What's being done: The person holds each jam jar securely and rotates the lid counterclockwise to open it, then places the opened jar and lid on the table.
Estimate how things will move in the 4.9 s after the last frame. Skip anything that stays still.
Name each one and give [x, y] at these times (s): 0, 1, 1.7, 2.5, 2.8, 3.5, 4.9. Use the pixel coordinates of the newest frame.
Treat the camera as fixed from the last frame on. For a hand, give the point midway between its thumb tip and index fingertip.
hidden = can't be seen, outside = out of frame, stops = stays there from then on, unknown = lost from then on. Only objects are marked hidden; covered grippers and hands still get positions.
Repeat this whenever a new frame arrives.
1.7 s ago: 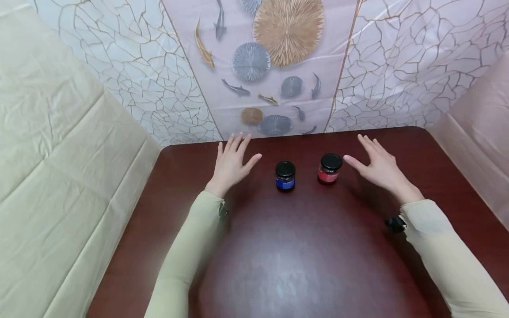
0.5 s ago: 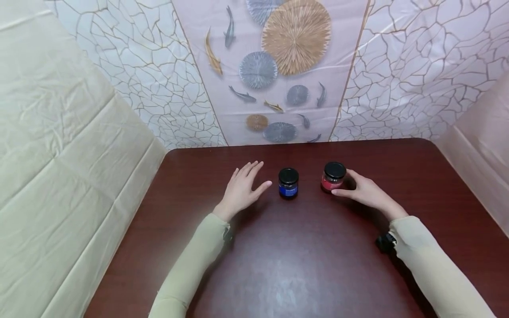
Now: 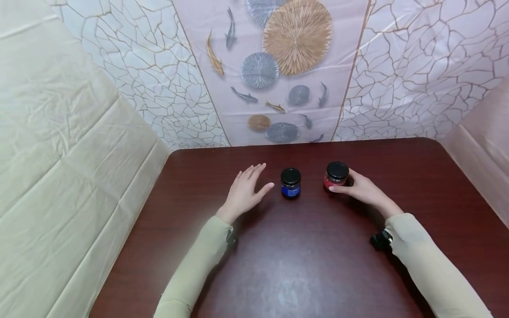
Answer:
red-labeled jam jar: [336, 178] [336, 176] [343, 151] [344, 127] [345, 124] [330, 131] [309, 161]
black lid of the red-labeled jar: [337, 170] [338, 167] [347, 141] [345, 113] [344, 109] [326, 118] [303, 148]
left hand: [274, 174] [274, 178] [274, 179] [275, 181] [277, 182] [275, 183] [288, 165]
right hand: [336, 178] [335, 176] [339, 153] [341, 130] [341, 127] [327, 135] [307, 164]

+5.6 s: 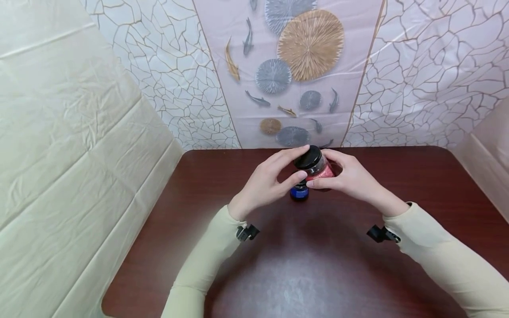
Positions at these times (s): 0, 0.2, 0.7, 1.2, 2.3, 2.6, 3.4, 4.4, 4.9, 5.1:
red-labeled jam jar: [317, 168] [315, 170] [313, 179] [312, 178] [309, 170] [310, 169] [313, 169] [309, 177] [309, 174] [309, 173]
black lid of the red-labeled jar: [308, 156] [306, 160] [303, 169] [302, 169] [300, 160] [301, 159] [304, 158] [301, 170] [298, 164] [298, 163]
right hand: [312, 172] [311, 174] [308, 182] [307, 182] [303, 172] [304, 167] [308, 172] [304, 180] [303, 175] [303, 173]

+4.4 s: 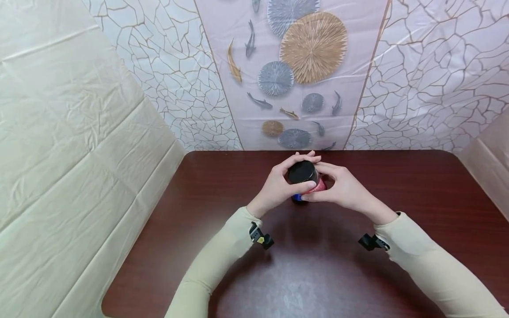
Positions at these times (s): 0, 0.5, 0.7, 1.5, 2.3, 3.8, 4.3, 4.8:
black lid of the red-labeled jar: [302, 173] [300, 168] [300, 167] [304, 163] [303, 174] stops
left hand: [320, 171] [319, 165] [318, 163] [311, 158] [312, 171] [310, 167] [309, 174] [311, 174]
right hand: [306, 184] [304, 178] [304, 176] [308, 174] [308, 187] [309, 185] [309, 188] [310, 189]

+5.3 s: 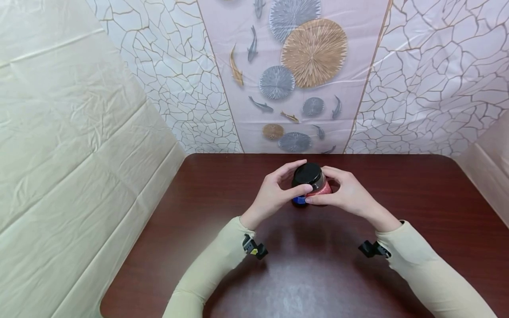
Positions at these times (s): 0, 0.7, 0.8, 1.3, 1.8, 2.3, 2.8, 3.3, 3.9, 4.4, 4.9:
red-labeled jam jar: [315, 184] [314, 188] [314, 190] [315, 188] [316, 187] [316, 193] [316, 194] [316, 193] [316, 192] [317, 191] [315, 195]
black lid of the red-labeled jar: [308, 174] [306, 178] [306, 180] [307, 178] [307, 178] [307, 183] stops
left hand: [313, 174] [310, 178] [311, 179] [314, 178] [314, 178] [309, 182] [310, 186] [310, 184] [311, 181] [313, 181] [313, 186]

